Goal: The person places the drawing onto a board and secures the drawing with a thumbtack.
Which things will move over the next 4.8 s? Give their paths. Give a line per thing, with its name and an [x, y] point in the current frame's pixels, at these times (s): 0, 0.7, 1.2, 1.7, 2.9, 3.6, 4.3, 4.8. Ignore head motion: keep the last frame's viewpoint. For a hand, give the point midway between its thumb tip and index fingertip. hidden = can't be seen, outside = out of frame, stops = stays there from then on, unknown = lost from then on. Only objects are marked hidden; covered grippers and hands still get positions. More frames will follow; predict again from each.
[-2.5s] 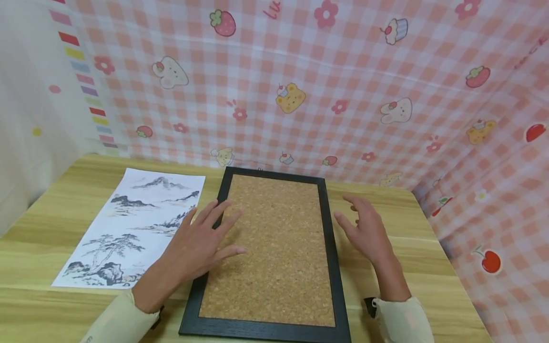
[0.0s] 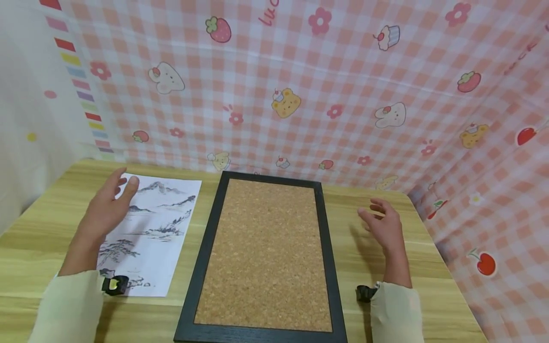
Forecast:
ink landscape drawing on white paper: [135, 228] [135, 228] [135, 228] [135, 228] [141, 226] [145, 226] [149, 225] [149, 218]
left hand: [136, 173] [106, 179] [106, 183] [106, 189] [108, 206] unknown
right hand: [360, 201] [360, 205] [359, 210] stops

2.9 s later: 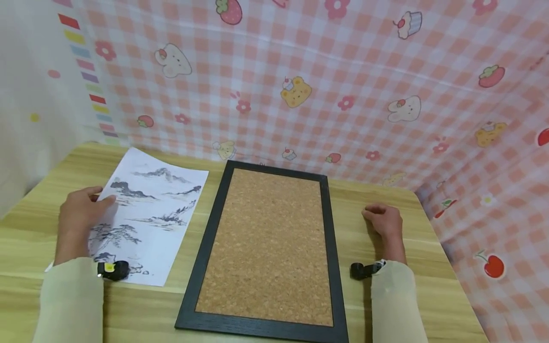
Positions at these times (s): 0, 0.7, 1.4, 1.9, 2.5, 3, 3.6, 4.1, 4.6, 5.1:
ink landscape drawing on white paper: [143, 214] [147, 214] [152, 213] [153, 206] [148, 193] [144, 185] [147, 181] [148, 178] [168, 184] [194, 190]
small metal thumbtack: hidden [366, 209] [369, 208] [370, 209] [372, 209] [371, 208] [370, 205] [370, 203] [368, 199] [367, 197]
right hand: [359, 208] [362, 205] [364, 205] [363, 206] [365, 206] [364, 206] [363, 202] [363, 200] [363, 197] [363, 195]

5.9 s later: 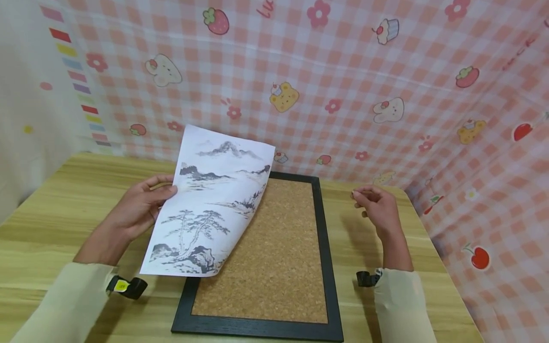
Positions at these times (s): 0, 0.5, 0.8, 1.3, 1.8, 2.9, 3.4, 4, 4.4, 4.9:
ink landscape drawing on white paper: [217, 198] [231, 199] [238, 199] [247, 206] [251, 224] [255, 233] stops
small metal thumbtack: [353, 192] [352, 191] [352, 191] [348, 191] [344, 189] [324, 185] [314, 181] [304, 178] [297, 175] [288, 174]
left hand: [181, 184] [196, 185] [202, 185] [210, 192] [216, 205] [221, 210] stops
right hand: [348, 191] [348, 189] [348, 190] [345, 189] [339, 188] [322, 184] [313, 182] [303, 177] [295, 175] [286, 174]

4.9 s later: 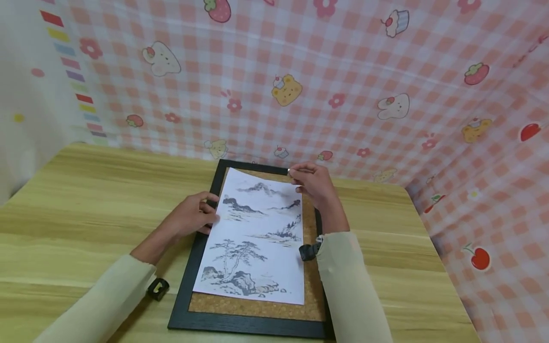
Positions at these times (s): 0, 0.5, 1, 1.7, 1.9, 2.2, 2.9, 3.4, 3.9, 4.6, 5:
small metal thumbtack: [289, 171] [282, 172] [279, 174] [273, 178] [270, 177] [268, 178] stops
right hand: [287, 170] [281, 171] [279, 173] [272, 177] [270, 177] [268, 177] [267, 179] stops

